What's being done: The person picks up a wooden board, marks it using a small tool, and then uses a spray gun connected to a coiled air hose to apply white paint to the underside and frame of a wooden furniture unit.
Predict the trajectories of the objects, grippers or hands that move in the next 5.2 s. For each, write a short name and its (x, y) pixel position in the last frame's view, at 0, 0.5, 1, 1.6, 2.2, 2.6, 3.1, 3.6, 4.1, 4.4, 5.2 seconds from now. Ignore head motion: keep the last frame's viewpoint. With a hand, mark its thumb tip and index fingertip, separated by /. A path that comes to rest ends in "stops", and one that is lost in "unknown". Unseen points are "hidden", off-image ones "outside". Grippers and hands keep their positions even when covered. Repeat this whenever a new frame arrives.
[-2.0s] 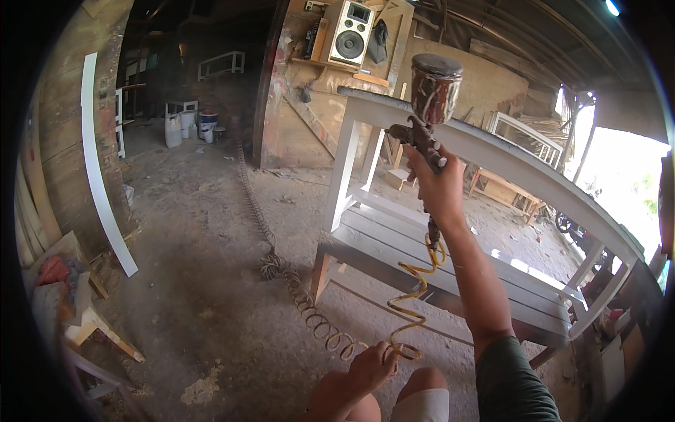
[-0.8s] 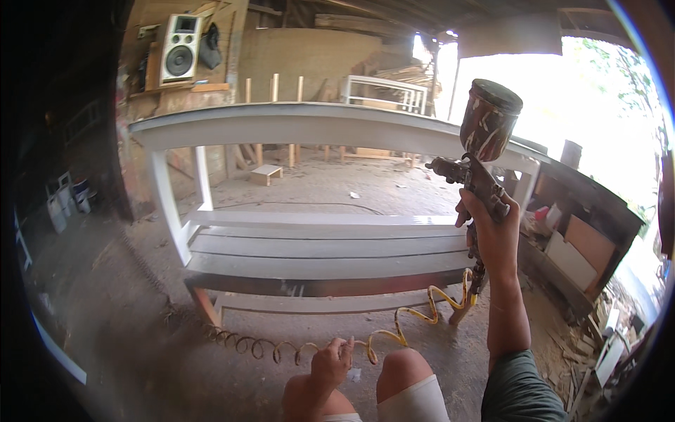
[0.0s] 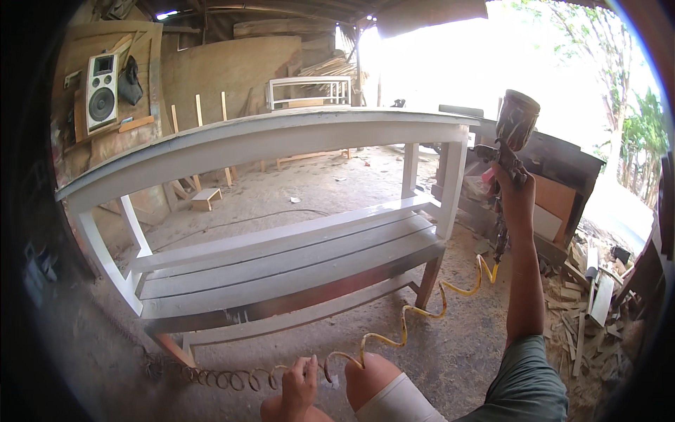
paint spray gun with metal cup: (509, 156) (523, 152) (493, 164) (425, 171) (297, 174) (200, 188) (127, 211) (94, 225) (159, 212) (235, 201) (428, 177)
yellow coiled air hose: (337, 357) (345, 354) (336, 358) (321, 371) (290, 377) (272, 382) (251, 390) (239, 397) (260, 387) (287, 374) (334, 347)
left hand: (314, 360)/(314, 365) (318, 360)/(317, 365) (314, 362)/(312, 366) (303, 371)/(301, 376) (285, 381)/(282, 384) (268, 385)/(269, 390) (251, 392)/(252, 395) (238, 393)/(247, 402) (258, 389)/(259, 390) (280, 376)/(280, 378) (317, 349)/(317, 355)
right hand: (496, 164)/(495, 170) (509, 161)/(508, 161) (482, 175)/(479, 178) (414, 195)/(412, 197) (288, 208)/(292, 210) (195, 223)/(205, 225) (123, 240)/(135, 240) (93, 254)/(101, 248) (153, 246)/(161, 239) (224, 238)/(231, 228) (413, 206)/(414, 198)

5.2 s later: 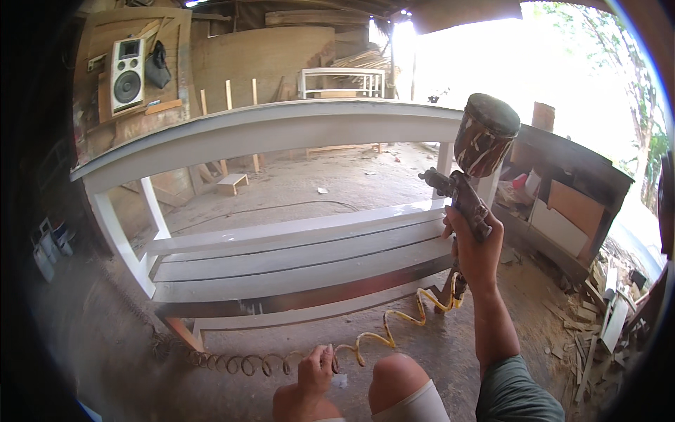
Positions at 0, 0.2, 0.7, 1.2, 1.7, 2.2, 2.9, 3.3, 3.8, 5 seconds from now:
paint spray gun with metal cup: (467, 181) (489, 184) (527, 179) (540, 177) (501, 181) (448, 248) (479, 256) (491, 222) (417, 233) (188, 259)
yellow coiled air hose: (348, 348) (354, 346) (364, 342) (367, 340) (357, 343) (353, 362) (352, 362) (348, 358) (330, 361) (246, 379)
left hand: (330, 349)/(330, 354) (335, 348)/(336, 351) (340, 345)/(341, 348) (343, 344)/(344, 348) (337, 345)/(338, 350) (337, 355)/(333, 358) (330, 355)/(327, 357) (330, 353)/(326, 355) (319, 362)/(315, 364) (245, 389)/(245, 392)
right hand: (449, 211)/(450, 203) (475, 206)/(474, 201) (512, 194)/(511, 195) (525, 185)/(524, 188) (486, 200)/(484, 200) (446, 278)/(442, 270) (466, 275)/(468, 277) (478, 231)/(482, 227) (407, 251)/(409, 249) (184, 282)/(187, 271)

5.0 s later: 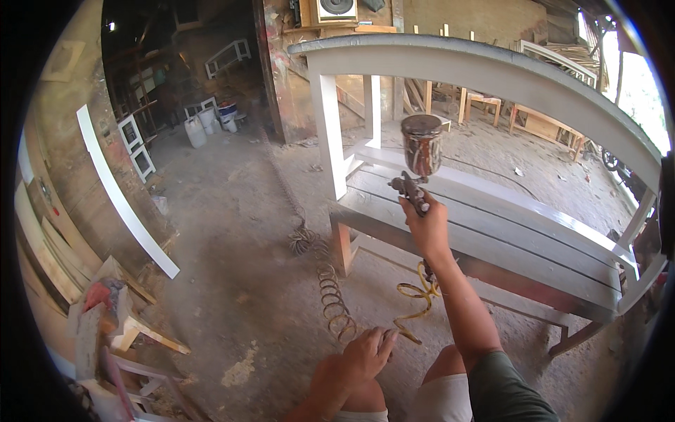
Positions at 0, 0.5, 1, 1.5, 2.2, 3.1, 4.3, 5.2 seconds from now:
paint spray gun with metal cup: (418, 181) (383, 196) (434, 265) (549, 318) hidden hidden hidden hidden
yellow coiled air hose: (399, 325) (391, 331) (410, 341) (397, 339) hidden hidden hidden hidden
long paint-stained plywood board: (496, 53) (496, 53) (496, 53) (496, 53) (590, 136) (627, 171) (663, 221) (646, 224)
left hand: (394, 335)/(385, 335) (385, 334)/(376, 328) (404, 339)/(398, 332) (419, 364)/(415, 354) (588, 90)/(565, 88) (595, 74)/(567, 58) unknown
right hand: (402, 202)/(409, 193) (375, 225)/(381, 213) (436, 301)/(437, 281) (563, 369)/(558, 337) unknown

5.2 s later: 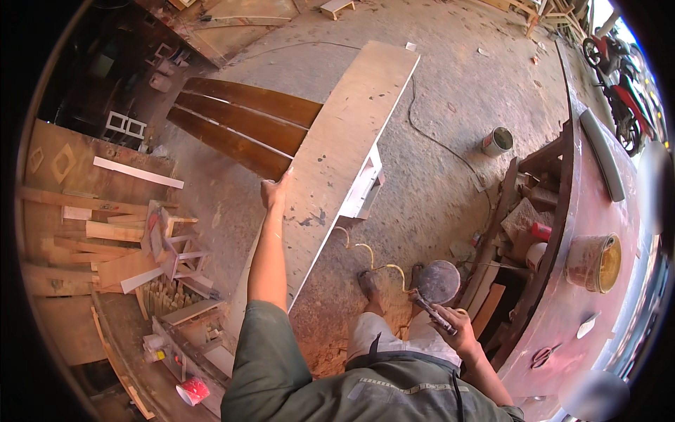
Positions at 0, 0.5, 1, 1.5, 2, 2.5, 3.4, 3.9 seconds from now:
paint spray gun with metal cup: (432, 301) (434, 306) (438, 304) (438, 298) (427, 232) (441, 193) (445, 200) (423, 220)
yellow coiled air hose: (371, 258) (362, 264) (359, 271) (368, 277) (361, 264) (368, 249) (368, 255) (337, 257)
long paint-stained plywood board: (325, 174) (324, 178) (324, 184) (313, 192) stops
left hand: (291, 170)/(280, 177) (292, 170)/(262, 176) (292, 168)/(256, 170) (351, 256)/(335, 244) (354, 260)/(347, 249) (359, 251)/(355, 248) (358, 257)/(356, 254) (301, 279)/(289, 274)
right hand: (431, 326)/(434, 306) (427, 330)/(431, 311) (430, 328)/(433, 310) (429, 323)/(432, 306) (421, 251)/(423, 241) (434, 203)/(438, 199) (435, 206)/(438, 199) (417, 232)/(420, 219)

